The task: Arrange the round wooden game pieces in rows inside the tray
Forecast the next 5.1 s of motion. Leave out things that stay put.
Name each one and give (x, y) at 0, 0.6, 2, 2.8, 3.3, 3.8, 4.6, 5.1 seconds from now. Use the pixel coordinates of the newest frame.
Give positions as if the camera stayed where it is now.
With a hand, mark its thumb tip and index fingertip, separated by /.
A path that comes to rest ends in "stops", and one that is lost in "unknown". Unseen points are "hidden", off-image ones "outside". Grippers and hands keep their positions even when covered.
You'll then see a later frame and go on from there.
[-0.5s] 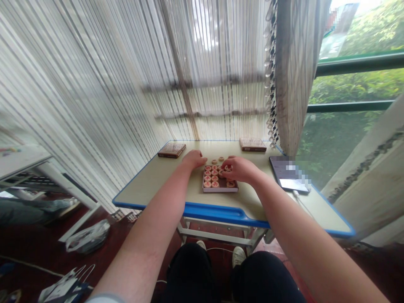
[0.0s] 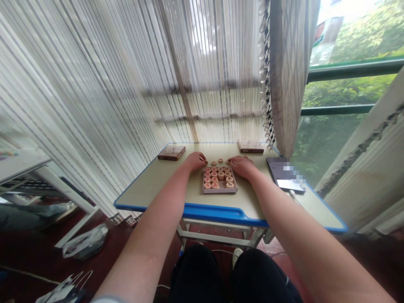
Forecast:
round wooden game piece: hidden (207, 164) (202, 163) (204, 163) (204, 163) (204, 163) (217, 161) (220, 162)
round wooden game piece: (229, 162) (235, 162) (221, 182) (222, 181) (220, 183) (220, 182) hidden hidden
left hand: (206, 164)/(205, 161) (209, 165)/(209, 164) (199, 165)/(203, 162) (199, 164)/(203, 162) (201, 163)/(203, 161) (205, 164)/(204, 163) (218, 165)/(214, 158) (217, 165)/(217, 158)
right hand: (232, 162)/(228, 160) (234, 163)/(233, 160) (223, 189)/(220, 184) (223, 182)/(221, 183) (224, 185)/(221, 187) (222, 177)/(221, 179) (222, 160)/(220, 158) (223, 161)/(222, 159)

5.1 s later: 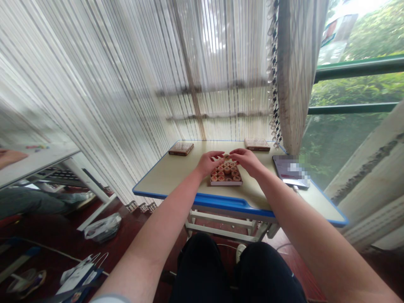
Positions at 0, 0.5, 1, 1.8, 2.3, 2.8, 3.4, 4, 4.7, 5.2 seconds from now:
round wooden game piece: (227, 157) (227, 157) (227, 157) (227, 157) (227, 157) (234, 158) (241, 160) (226, 170) (227, 170) hidden
round wooden game piece: (227, 157) (224, 157) (230, 161) (230, 175) hidden hidden hidden hidden hidden hidden
left hand: (224, 160)/(224, 153) (225, 159)/(224, 155) (212, 158)/(215, 151) (211, 159)/(211, 154) (209, 158)/(209, 155) (215, 152)/(216, 154) (210, 149)/(212, 158) stops
right hand: (229, 156)/(229, 155) (227, 157)/(226, 154) (231, 162)/(229, 159) (231, 176)/(229, 174) (233, 158)/(229, 157) unknown

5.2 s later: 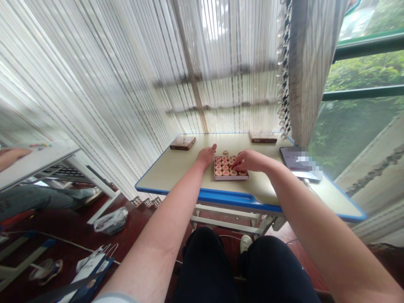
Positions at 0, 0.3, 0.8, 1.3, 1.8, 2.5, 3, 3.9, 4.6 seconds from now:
right hand: (235, 169)/(232, 168) (237, 169)/(232, 168) (233, 169)/(237, 169) (237, 168)/(235, 168) (236, 168)/(234, 167) (236, 169)/(234, 167) (235, 168)/(232, 168) (232, 164)/(231, 162) (239, 161)/(240, 160)

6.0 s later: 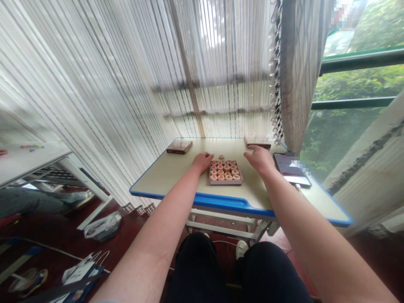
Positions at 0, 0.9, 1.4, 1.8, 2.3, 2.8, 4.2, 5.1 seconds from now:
round wooden game piece: (221, 157) (210, 154) (204, 152) (202, 152) (215, 149) (219, 153) (228, 153) (227, 172)
left hand: (213, 155)/(211, 158) (204, 156)/(207, 156) (207, 152)/(207, 152) (207, 148)/(207, 150) (218, 151)/(209, 139) (223, 152)/(221, 151) (222, 150)/(222, 147) (214, 151)/(212, 150)
right hand: (245, 154)/(247, 148) (239, 155)/(241, 153) (235, 156)/(236, 156) (234, 153)/(235, 156) (231, 154)/(230, 154) (230, 152)/(226, 147) (228, 153)/(228, 148) (229, 174)/(226, 170)

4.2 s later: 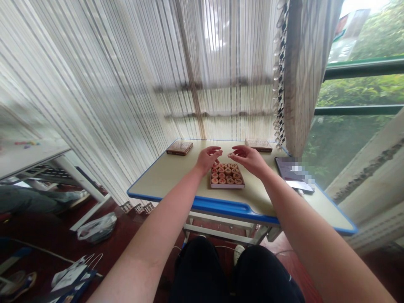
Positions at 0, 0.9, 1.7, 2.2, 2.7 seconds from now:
round wooden game piece: (230, 156) (228, 176) stops
left hand: (224, 153)/(223, 150) (215, 154)/(213, 153) (216, 154)/(215, 155) (215, 155)/(214, 153) (213, 155)/(213, 156)
right hand: (230, 156)/(230, 151) (231, 178)/(227, 173) (231, 175)/(227, 174) (234, 166)/(230, 165) (236, 175)/(233, 174)

